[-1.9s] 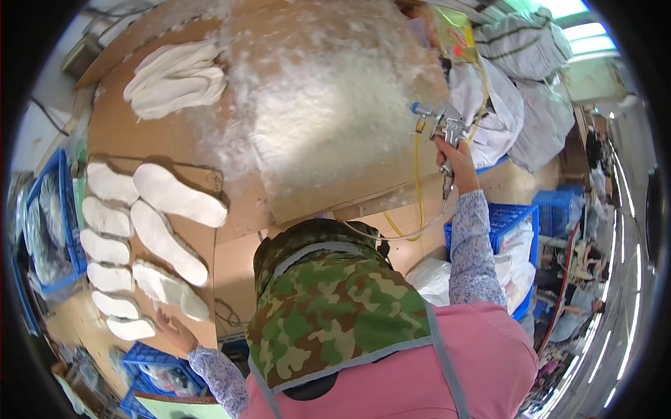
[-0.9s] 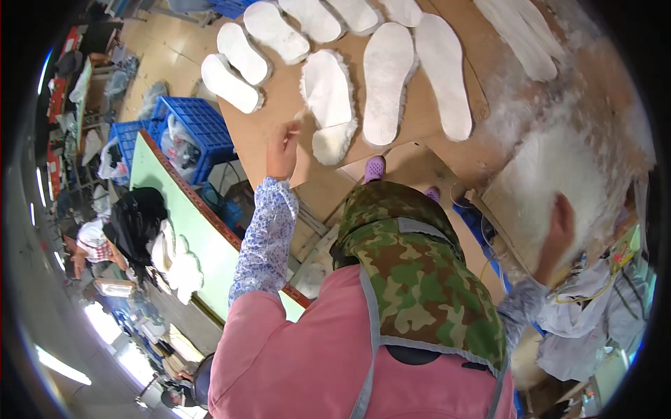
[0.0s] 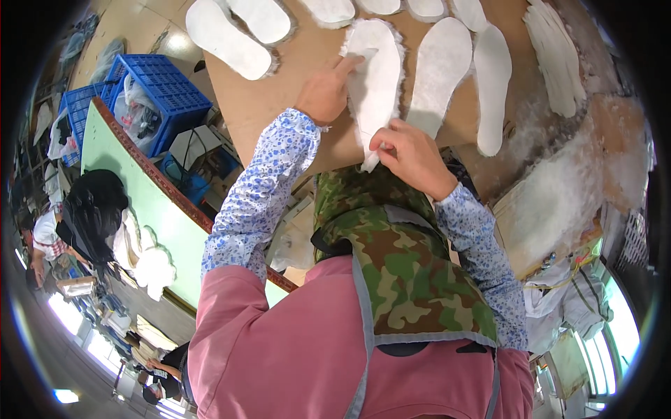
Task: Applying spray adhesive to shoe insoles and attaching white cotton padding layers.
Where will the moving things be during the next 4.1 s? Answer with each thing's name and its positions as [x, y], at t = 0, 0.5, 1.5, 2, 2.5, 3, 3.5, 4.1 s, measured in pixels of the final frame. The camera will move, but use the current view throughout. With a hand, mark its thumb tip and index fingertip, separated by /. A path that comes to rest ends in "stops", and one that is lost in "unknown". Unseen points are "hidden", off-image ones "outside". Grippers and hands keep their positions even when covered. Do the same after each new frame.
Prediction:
metal spray gun with blue nozzle: hidden hidden [547, 270] [547, 270] [547, 270] [550, 274] [554, 324] [556, 309]
white fleece-backed insole: [374, 89] [440, 114] stops
white fleece-backed insole: [550, 65] [550, 65] [550, 65] [550, 65] [497, 25] [617, 152] [557, 229] [541, 216]
left hand: [341, 78]/[361, 59] [325, 105]/[328, 83] [340, 95]/[329, 81] [526, 31]/[528, 26] outside unknown
right hand: [385, 151]/[381, 146] [423, 159]/[426, 150] [485, 165]/[479, 159] [524, 240]/[524, 236] [516, 290]/[518, 292] [528, 269]/[531, 264] [522, 321]/[530, 309] [521, 307]/[528, 297]

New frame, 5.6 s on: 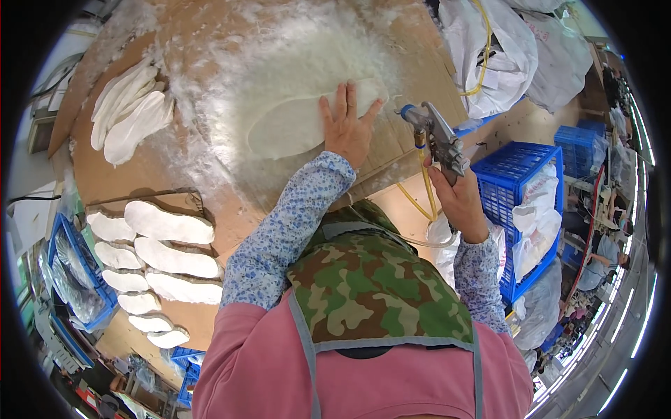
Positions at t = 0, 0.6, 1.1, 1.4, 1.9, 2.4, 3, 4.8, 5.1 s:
metal spray gun with blue nozzle: [438, 137] [408, 154] [394, 161] [351, 178] [291, 209] [334, 197] [321, 214] [466, 148] [427, 138]
white fleece-backed insole: [312, 119] [314, 118] [320, 115] [315, 115] [315, 115] [315, 115] [315, 115] [314, 114] [271, 217]
left hand: [366, 126]/[379, 100] [355, 137]/[364, 109] [333, 151]/[340, 123] [318, 158]/[324, 129] [289, 183]/[292, 151] [287, 185]/[291, 151] [282, 184]/[289, 153] [261, 150]/[256, 133] [235, 253]/[226, 228]
right hand: [431, 169]/[431, 151] [414, 183]/[414, 167] [406, 185]/[410, 171] [383, 194]/[386, 180] [346, 212]/[347, 192] [372, 206]/[375, 190] [359, 217]/[359, 197] [449, 173]/[446, 156] [435, 158]/[430, 130]

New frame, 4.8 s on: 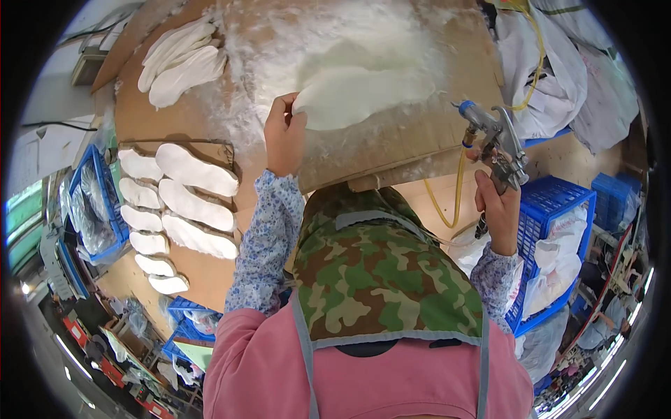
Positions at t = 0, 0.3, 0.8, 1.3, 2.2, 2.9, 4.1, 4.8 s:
metal spray gun with blue nozzle: [497, 141] [473, 119] [466, 122] [412, 148] [493, 121] [515, 81] hidden hidden
white fleece-backed insole: [359, 94] [295, 178] [246, 276] [204, 254] [205, 250] [205, 250] [202, 241] [205, 243]
left hand: [301, 115]/[299, 99] [252, 203]/[249, 177] [211, 285]/[206, 271] [175, 250]/[161, 237] [209, 267]/[199, 262] [219, 268]/[214, 268] [213, 250]/[205, 244] [218, 251]/[212, 248]
right hand: [479, 175]/[479, 157] [468, 158]/[468, 130] [469, 164]/[463, 131] [413, 190]/[414, 159] [483, 143]/[484, 141] [513, 96]/[509, 93] [186, 227]/[183, 224] [185, 232]/[185, 231]

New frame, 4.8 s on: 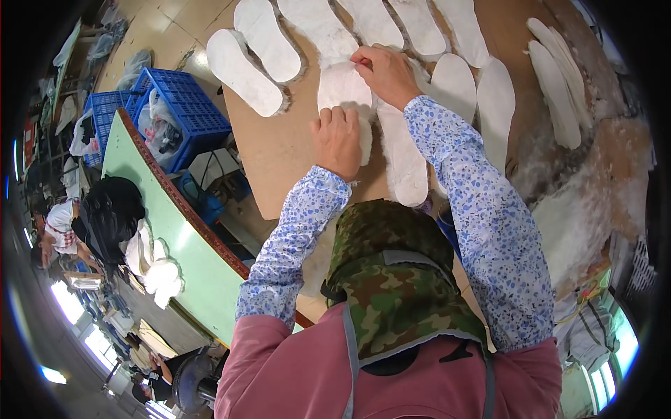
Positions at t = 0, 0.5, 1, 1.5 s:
white fleece-backed insole: [346, 102] [357, 123] [353, 131] [351, 132]
left hand: [349, 129]/[352, 120] [350, 197]/[357, 189] [359, 223]/[368, 215] [342, 232]/[342, 227]

